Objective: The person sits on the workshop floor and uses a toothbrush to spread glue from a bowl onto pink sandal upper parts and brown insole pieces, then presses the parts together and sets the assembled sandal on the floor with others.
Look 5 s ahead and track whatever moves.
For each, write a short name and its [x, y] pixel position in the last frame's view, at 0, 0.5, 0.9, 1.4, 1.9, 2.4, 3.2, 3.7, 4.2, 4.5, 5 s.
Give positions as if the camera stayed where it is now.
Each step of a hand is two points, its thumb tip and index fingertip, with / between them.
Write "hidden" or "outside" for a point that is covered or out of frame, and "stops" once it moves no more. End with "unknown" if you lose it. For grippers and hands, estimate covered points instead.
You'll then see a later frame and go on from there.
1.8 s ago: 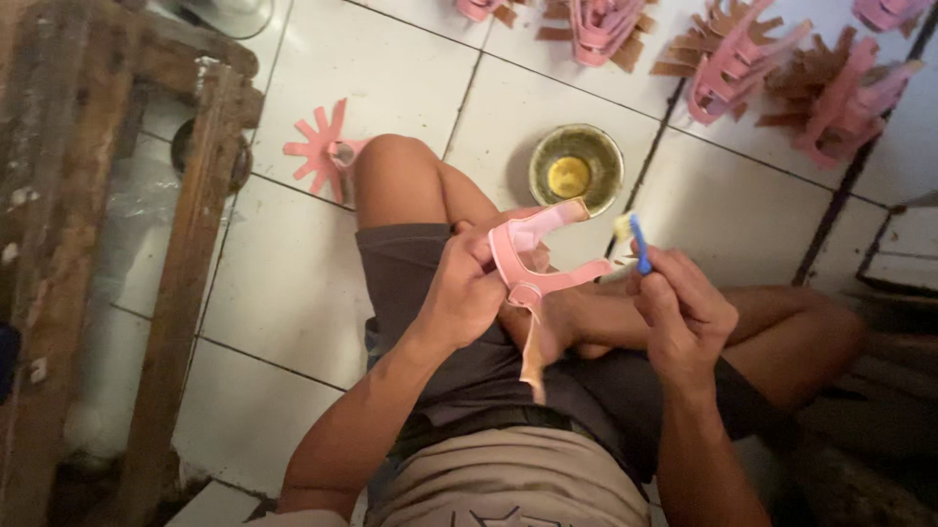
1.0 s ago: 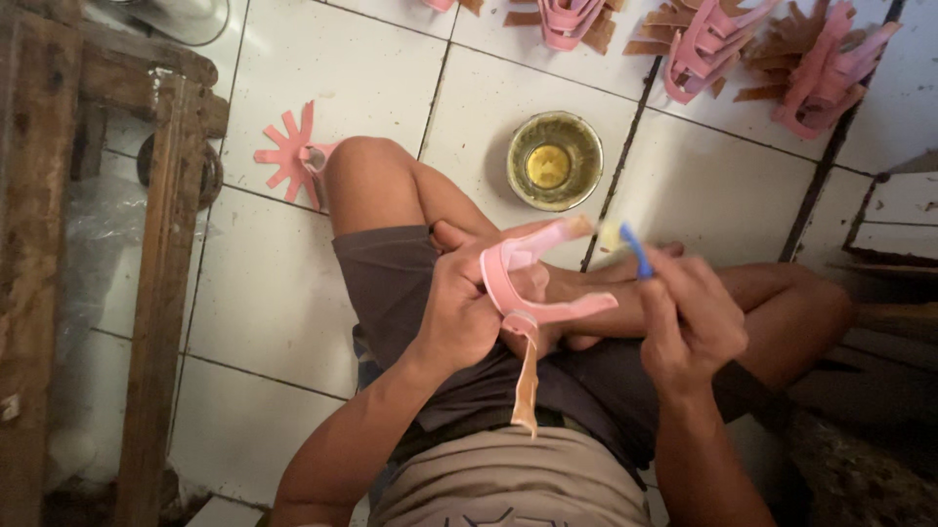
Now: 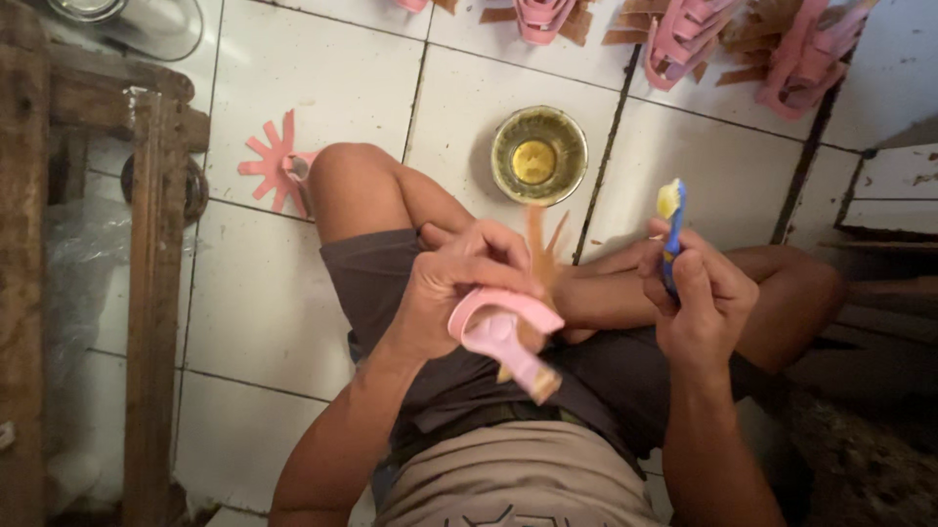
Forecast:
blue toothbrush: [673, 242] [605, 261] [606, 258] [551, 172] [697, 180] [613, 255] [657, 211] [832, 226] [623, 263] [620, 250] [695, 239]
pink sandal upper with brown lining: [520, 310] [517, 310] [512, 315] [491, 288] [487, 281] [527, 304] [550, 316] [534, 273] [529, 315] [525, 315] [525, 299]
left hand: [522, 320]/[530, 291] [510, 312]/[533, 267] [510, 305]/[531, 266] [484, 301]/[502, 263] [481, 289]/[499, 244] [513, 292]/[548, 260] [534, 302]/[560, 274] [538, 316]/[541, 285] [514, 313]/[542, 278] [515, 312]/[544, 275] [527, 312]/[555, 281]
right hand: [691, 251]/[663, 223] [623, 275]/[616, 248] [626, 265]/[615, 241] [548, 168]/[550, 160] [707, 185]/[706, 174] [630, 269]/[631, 245] [681, 235]/[679, 212] [844, 246]/[814, 220] [649, 280]/[647, 253] [639, 265]/[637, 237] [711, 249]/[705, 233]

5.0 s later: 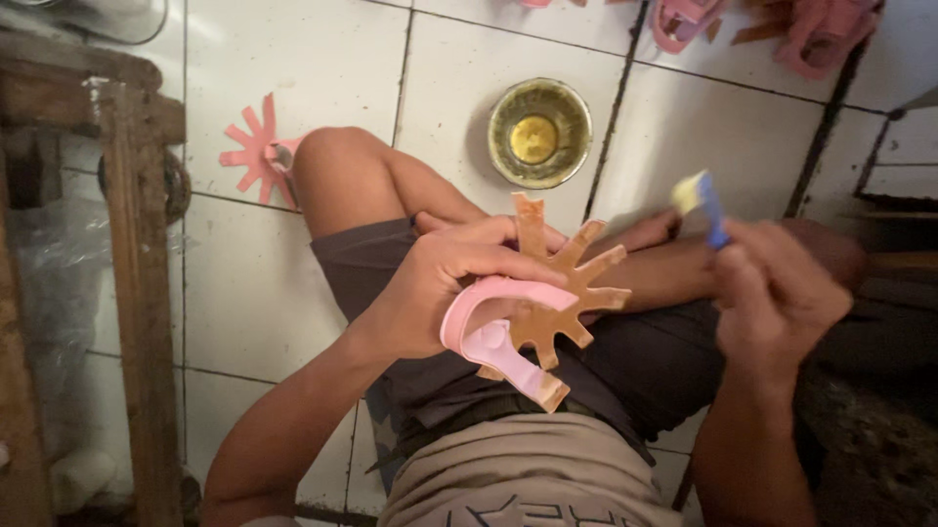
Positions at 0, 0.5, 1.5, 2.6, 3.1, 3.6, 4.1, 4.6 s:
blue toothbrush: [714, 227] [653, 264] [640, 243] [628, 254] [672, 250] [656, 253] [632, 232] [543, 141]
pink sandal upper with brown lining: [531, 305] [546, 317] [546, 313] [535, 309] [524, 293] [522, 294] [521, 296] [485, 259]
left hand: [533, 318]/[562, 285] [547, 312]/[575, 288] [545, 319]/[561, 292] [545, 311]/[564, 245] [536, 291]/[560, 246] [533, 292]/[559, 239] [529, 295]/[556, 241] [493, 266]/[501, 242]
right hand: [731, 238]/[725, 220] [681, 269]/[678, 242] [641, 273]/[639, 235] [667, 259]/[661, 235] [705, 266]/[695, 238] [676, 261]/[671, 240] [660, 246]/[655, 226] [537, 137]/[541, 133]

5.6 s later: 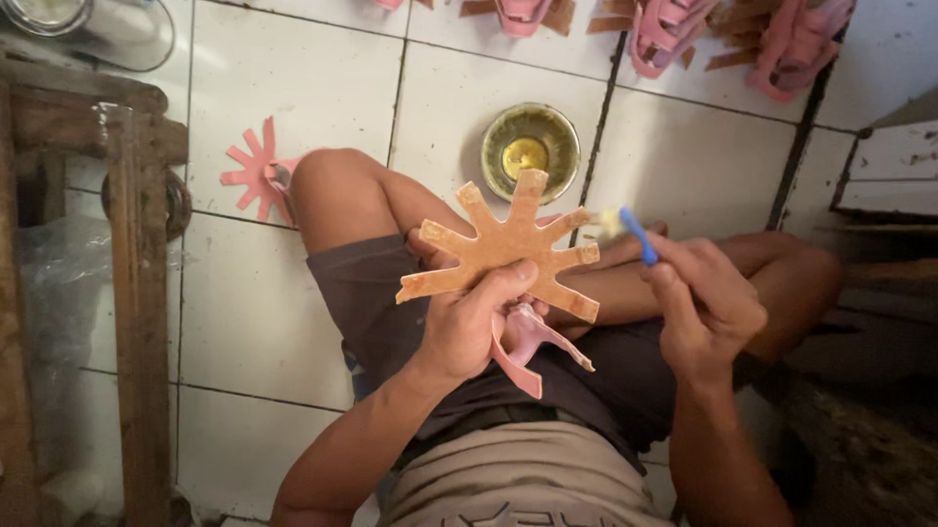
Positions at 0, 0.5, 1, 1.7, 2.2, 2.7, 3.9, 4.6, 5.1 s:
blue toothbrush: [642, 242] [646, 250] [628, 237] [630, 247] [659, 235] [672, 233] [607, 232] [587, 231] outside
pink sandal upper with brown lining: [507, 271] [505, 252] [515, 257] [502, 229] [498, 231] [464, 226] [459, 211] [528, 114] outside
left hand: [519, 268]/[532, 256] [517, 246]/[529, 245] [526, 252]/[540, 253] [527, 224]/[549, 228] [526, 228]/[550, 242] [532, 239]/[524, 223] [534, 245]/[520, 227] [526, 144]/[539, 108] [456, 4]/outside
right hand: [656, 257]/[653, 229] [665, 271]/[662, 243] [649, 264]/[645, 239] [651, 267]/[647, 244] [674, 258]/[671, 231] [689, 248]/[679, 233] [632, 260]/[628, 237] [574, 227]/[578, 189] unknown

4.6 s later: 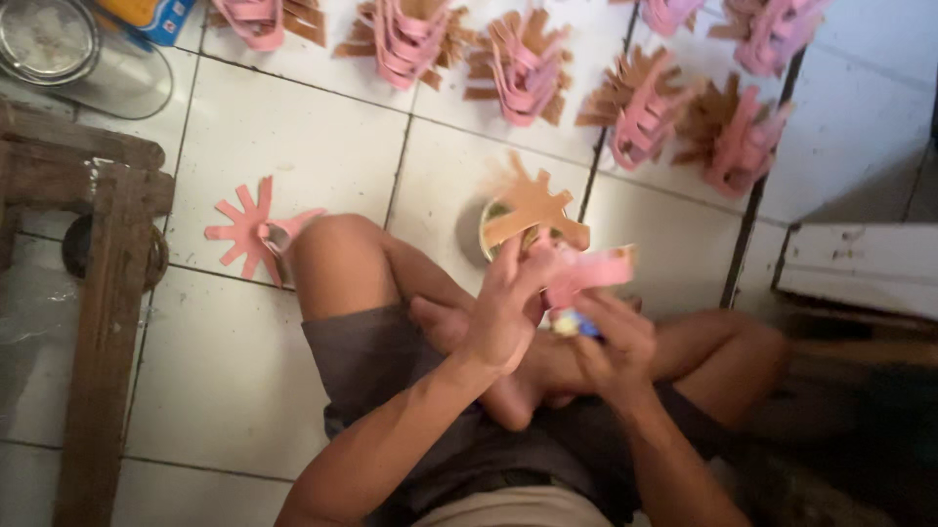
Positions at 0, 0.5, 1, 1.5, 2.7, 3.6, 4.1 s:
blue toothbrush: [589, 328] [508, 117] outside [605, 172] [598, 332] [406, 344] [497, 316]
pink sandal upper with brown lining: [560, 242] [441, 53] outside outside stops
pink sandal upper with brown lining: [256, 233] [256, 233] [256, 233] [256, 233] [519, 354] [396, 237] [485, 244]
left hand: [547, 257]/[555, 221] [482, 121]/[494, 109] [443, 101]/[458, 91] [245, 160]/[231, 114] [531, 351]/[536, 369] [368, 346]/[383, 334] [464, 308]/[480, 302]

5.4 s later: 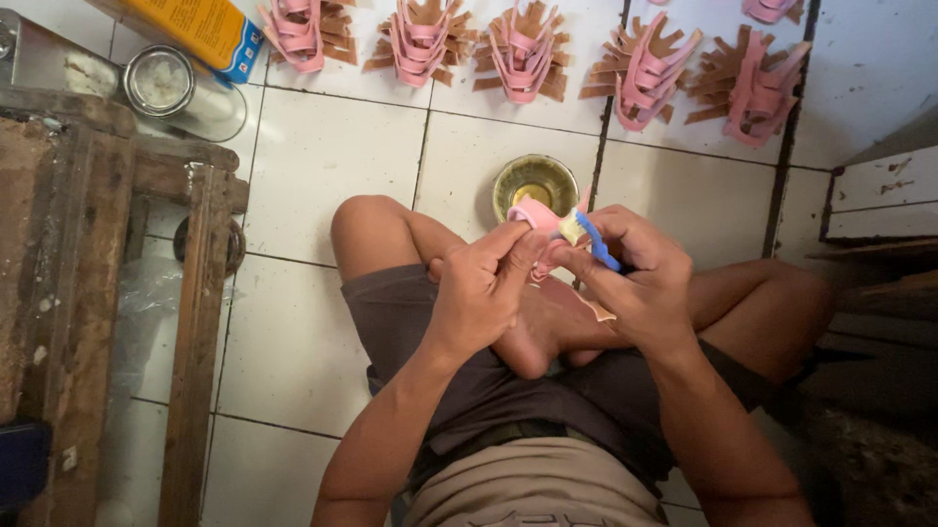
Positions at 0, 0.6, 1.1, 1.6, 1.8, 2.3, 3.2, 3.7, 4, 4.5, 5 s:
blue toothbrush: [598, 244] [604, 226] [650, 218] [657, 234] [627, 235] [536, 196] [605, 244] [605, 248] [663, 202] [609, 248] [605, 239]
pink sandal upper with brown lining: [554, 256] [556, 272] [556, 264] [572, 287] [546, 283] [451, 277] [515, 305] [515, 310] [522, 297] [529, 298] [531, 298]
left hand: [539, 239]/[546, 243] [564, 273]/[564, 257] [548, 273]/[552, 255] [505, 269]/[508, 235] [516, 271]/[517, 244] [427, 255]/[427, 231] [523, 262]/[538, 218] [519, 271]/[538, 227] [514, 276]/[513, 246] [523, 288]/[539, 254] [519, 288]/[541, 253]
right hand: [562, 256]/[573, 235] [573, 255]/[584, 242] [617, 232]/[601, 225] [612, 255]/[612, 255] [584, 257]/[584, 259] [530, 190]/[529, 181] [623, 261]/[621, 238] [619, 260]/[617, 234] [678, 225]/[676, 205] [631, 266]/[626, 243] [628, 257]/[622, 237]

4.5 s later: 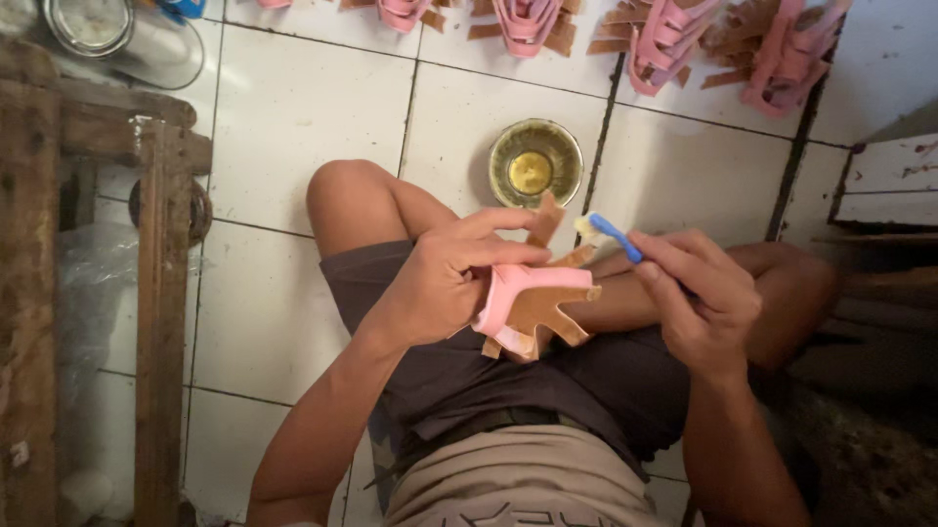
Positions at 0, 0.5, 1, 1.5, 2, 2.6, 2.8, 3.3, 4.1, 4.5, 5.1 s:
blue toothbrush: [621, 242] [617, 230] [676, 205] [634, 241] [644, 255] [670, 236] [673, 218] [554, 169] [694, 196] [597, 224] [651, 187]
pink sandal upper with brown lining: [528, 293] [530, 291] [527, 279] [524, 291] [522, 287] [533, 289] [555, 280] [451, 265] [473, 263] [494, 274] [488, 269]
left hand: [523, 286]/[544, 250] [519, 284]/[546, 248] [518, 289]/[537, 252] [519, 303]/[548, 262] [500, 288]/[544, 269] [517, 292]/[554, 277] [520, 279]/[553, 270] [469, 275]/[472, 255] [486, 264]/[497, 236] [514, 281]/[528, 234] [512, 273]/[520, 260]
right hand: [645, 262]/[643, 237] [641, 252]/[638, 230] [692, 234]/[692, 209] [649, 255]/[646, 227] [668, 268]/[660, 246] [656, 254]/[647, 233] [637, 242]/[637, 237] [564, 176]/[548, 177] [714, 214]/[711, 197] [625, 246]/[621, 220] [667, 212]/[669, 191]

